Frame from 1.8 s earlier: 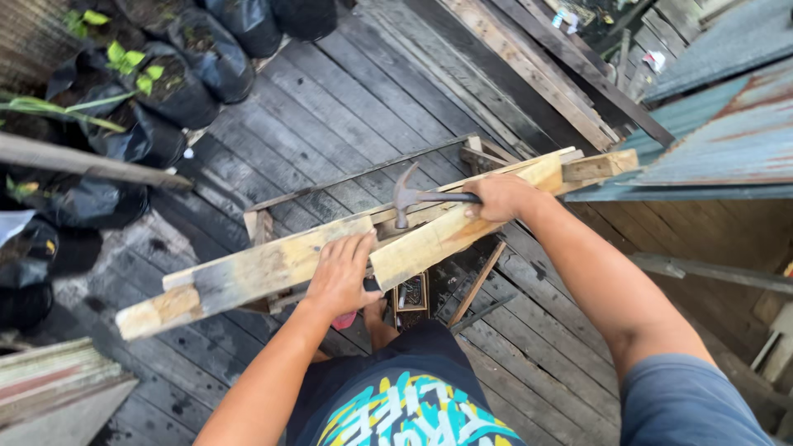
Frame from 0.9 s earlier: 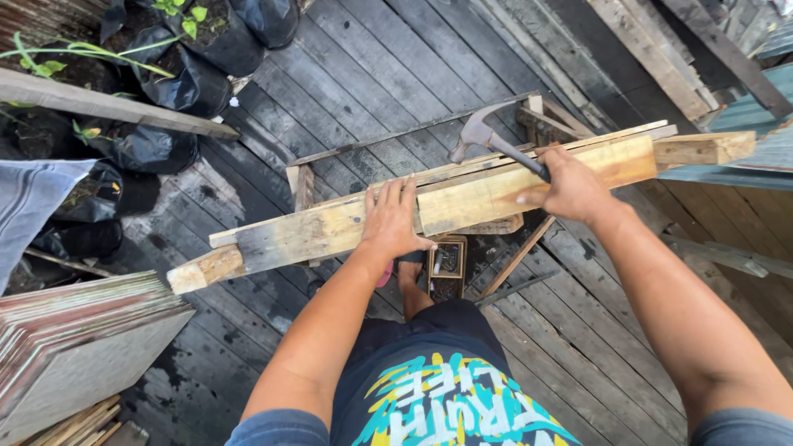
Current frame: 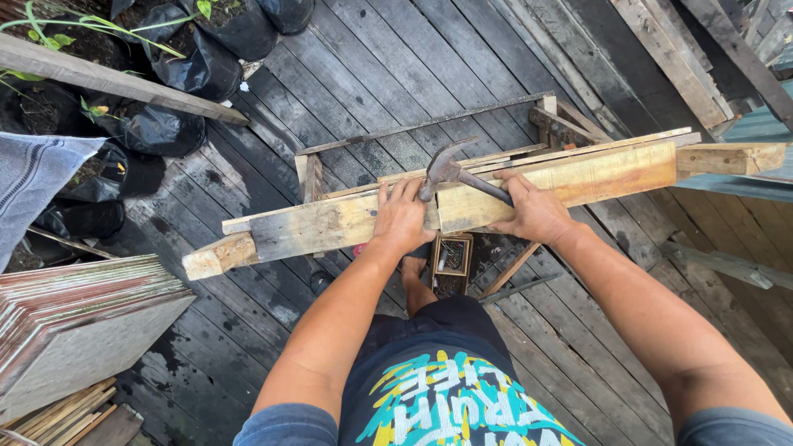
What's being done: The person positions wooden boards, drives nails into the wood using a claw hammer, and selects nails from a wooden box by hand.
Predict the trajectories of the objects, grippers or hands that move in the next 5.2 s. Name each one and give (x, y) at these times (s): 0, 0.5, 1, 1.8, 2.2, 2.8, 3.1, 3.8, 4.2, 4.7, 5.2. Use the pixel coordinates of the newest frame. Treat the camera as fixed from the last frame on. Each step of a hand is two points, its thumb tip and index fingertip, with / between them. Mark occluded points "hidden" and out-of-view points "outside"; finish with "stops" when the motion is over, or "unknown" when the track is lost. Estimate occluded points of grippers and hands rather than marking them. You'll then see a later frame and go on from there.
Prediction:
claw hammer: (471, 180) (476, 173) (474, 174) (466, 179) (465, 178) (461, 181) (464, 179) (587, 253) (596, 221) (502, 289) (428, 284)
pale yellow board with orange streak: (558, 187) (560, 185) (561, 182) (563, 177) (565, 178) (565, 180) (560, 178) (549, 171) (556, 174) (567, 186) (562, 180)
pale board with dark grey stained end: (344, 224) (347, 221) (346, 218) (344, 215) (345, 215) (345, 216) (339, 214) (332, 214) (331, 213) (319, 212) (304, 207)
left hand: (433, 235)/(423, 196) (437, 238)/(421, 180) (436, 238)/(421, 184) (425, 237)/(410, 164) (428, 234)/(411, 169) (428, 232)/(412, 173) (427, 230)/(414, 167) (434, 227)/(421, 158) (435, 225)/(423, 159) (420, 240)/(423, 157) (418, 230)/(414, 154)
right hand: (494, 227)/(503, 189) (502, 223)/(506, 175) (500, 223)/(507, 183) (495, 220)/(504, 187) (494, 220)/(498, 172) (495, 221)/(500, 184) (490, 216)/(505, 192) (562, 249)/(559, 251) (581, 213)/(578, 216) (481, 291)/(479, 295) (404, 278)/(407, 279)

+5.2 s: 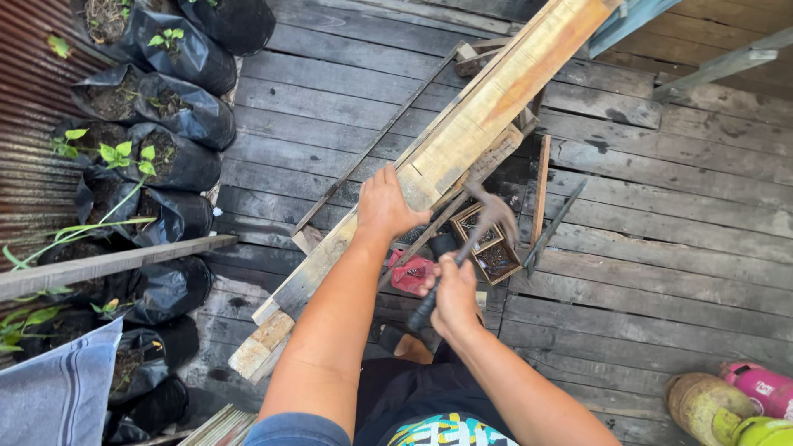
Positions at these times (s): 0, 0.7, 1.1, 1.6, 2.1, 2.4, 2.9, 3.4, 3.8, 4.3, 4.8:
claw hammer: (466, 250) (457, 245) (466, 243) (461, 237) (476, 243) (502, 222) (503, 224) (453, 245) (449, 254) (495, 289) (479, 246)
pale yellow board with orange streak: (508, 99) (505, 96) (505, 91) (508, 89) (513, 99) (522, 92) (524, 96) (520, 96) (514, 94) (519, 98) (478, 150)
left hand: (428, 215)/(385, 160) (428, 214)/(387, 164) (427, 212)/(387, 167) (427, 212)/(390, 164) (422, 215)/(386, 169) (422, 216)/(383, 168) (422, 213)/(384, 173) (422, 214)/(386, 176) (421, 213)/(383, 174) (424, 217)/(379, 160) (386, 267)/(338, 234)
right hand: (444, 258)/(447, 258) (434, 254)/(436, 258) (444, 252)/(446, 254) (440, 245)/(443, 251) (456, 251)/(455, 256) (480, 226)/(480, 232) (475, 226)/(476, 229) (429, 253)/(432, 254) (431, 263)/(428, 267) (477, 300)/(477, 303) (466, 275)/(471, 274)

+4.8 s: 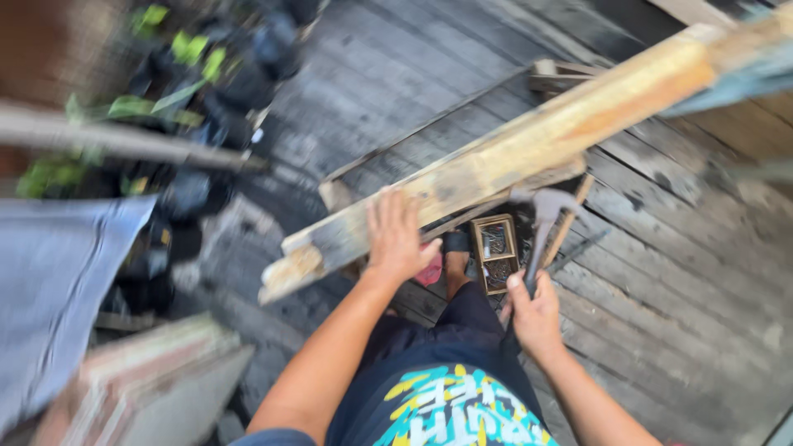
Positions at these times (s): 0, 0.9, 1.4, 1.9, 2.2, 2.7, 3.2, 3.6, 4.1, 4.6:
claw hammer: (535, 258) (566, 207) (545, 214) (527, 169) (529, 178) (540, 154) (549, 160) (643, 72) (706, 231) (638, 295)
pale yellow board with orange streak: (589, 114) (589, 114) (589, 114) (587, 156) (587, 158) (588, 151) (590, 160) (607, 126) (615, 123) (629, 79)
pale board with dark grey stained end: (390, 213) (423, 226) (401, 236) (397, 238) (397, 234) (396, 237) (413, 152) stops
left hand: (438, 241)/(408, 194) (411, 260)/(385, 210) (423, 260)/(399, 206) (414, 260)/(399, 212) (413, 260)/(395, 210) (416, 259)/(395, 211) (494, 246)/(454, 186) (602, 240)/(550, 159) (569, 170)/(573, 102) (592, 131)/(591, 74)
right hand: (512, 279)/(516, 281) (582, 235)/(584, 220) (561, 231)/(579, 219) (554, 206)/(562, 172) (564, 199)/(569, 175) (574, 183)/(573, 158) (578, 196)/(580, 164) (579, 201)/(574, 160) (653, 244)/(663, 236) (606, 296)/(617, 312)

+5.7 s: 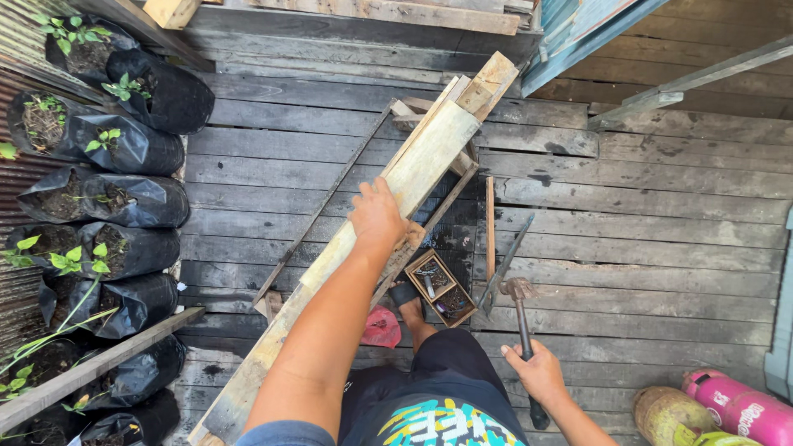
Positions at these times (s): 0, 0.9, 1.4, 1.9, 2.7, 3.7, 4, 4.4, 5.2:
claw hammer: (524, 334) (521, 335) (514, 332) (517, 328) (515, 324) (369, 286) (303, 291) (314, 296) (317, 298)
pale yellow board with orange streak: (396, 201) (388, 200) (384, 194) (385, 197) (383, 197) (224, 316) (234, 318) (249, 312) (242, 315)
pale board with dark grey stained end: (254, 372) (254, 372) (254, 372) (254, 372) (254, 372) (232, 420) (225, 420) (225, 424) (220, 431)
left hand: (411, 230)/(379, 188) (410, 231)/(379, 191) (413, 223)/(382, 186) (413, 228)/(382, 191) (412, 230)/(379, 194) (343, 343)/(284, 309) (330, 348)/(282, 317) (328, 351)/(289, 328) (326, 356)/(285, 329)
right hand: (504, 349)/(518, 359) (502, 348)/(516, 359) (497, 348)/(509, 356) (501, 346)/(513, 354) (499, 340)/(514, 348) (390, 329)/(379, 284) (354, 312)/(329, 276) (359, 304)/(337, 278) (360, 307)/(337, 283)

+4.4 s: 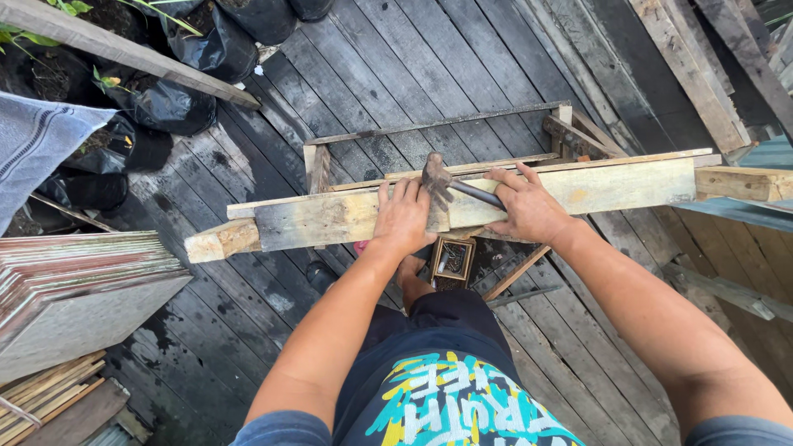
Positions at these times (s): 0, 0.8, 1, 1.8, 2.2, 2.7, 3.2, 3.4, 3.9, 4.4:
claw hammer: (463, 188) (465, 192) (465, 193) (459, 192) (529, 192) (542, 235) (495, 158) (486, 165) (501, 161) (517, 270)
left hand: (432, 237)/(421, 191) (431, 240)/(424, 190) (432, 240)/(424, 191) (449, 244)/(429, 182) (449, 239)/(430, 182) (450, 236)/(430, 178) (447, 231)/(421, 178) (447, 231)/(421, 177) (447, 228)/(423, 175) (448, 232)/(433, 178)
right hand: (491, 230)/(496, 194) (491, 234)/(492, 198) (492, 235)/(491, 198) (480, 238)/(481, 199) (514, 219)/(533, 221) (531, 264)/(534, 261) (497, 173)/(485, 161) (487, 178)/(478, 170) (509, 183)/(507, 153) (550, 286)/(539, 264)

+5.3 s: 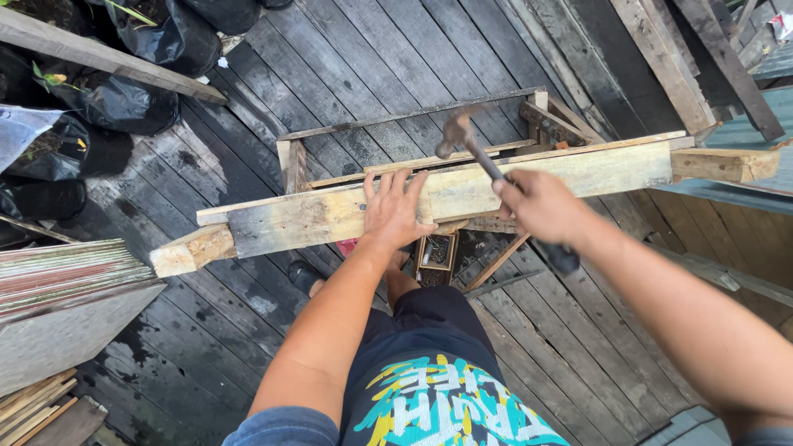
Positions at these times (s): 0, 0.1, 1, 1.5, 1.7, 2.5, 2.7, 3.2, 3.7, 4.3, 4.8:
claw hammer: (493, 171) (493, 168) (542, 208) (526, 285) (586, 278) (649, 243) (647, 245) (550, 273) (517, 269) (630, 218) (658, 221)
left hand: (433, 229)/(425, 170) (434, 229)/(424, 171) (441, 226)/(428, 170) (439, 218)/(427, 160) (437, 214)/(427, 159) (438, 207)/(431, 150) (438, 205)/(432, 148) (485, 196)/(486, 126) (591, 175)/(621, 95) (592, 161)/(613, 96) (588, 159)/(612, 92)
right hand: (496, 183)/(501, 201) (493, 172)/(498, 185) (539, 234)/(531, 233) (507, 306)/(507, 296) (562, 283)/(552, 283) (643, 236)/(632, 233) (642, 239)/(630, 234) (540, 265)/(533, 270) (497, 273)/(501, 276) (603, 237)/(625, 232) (631, 226)/(650, 223)

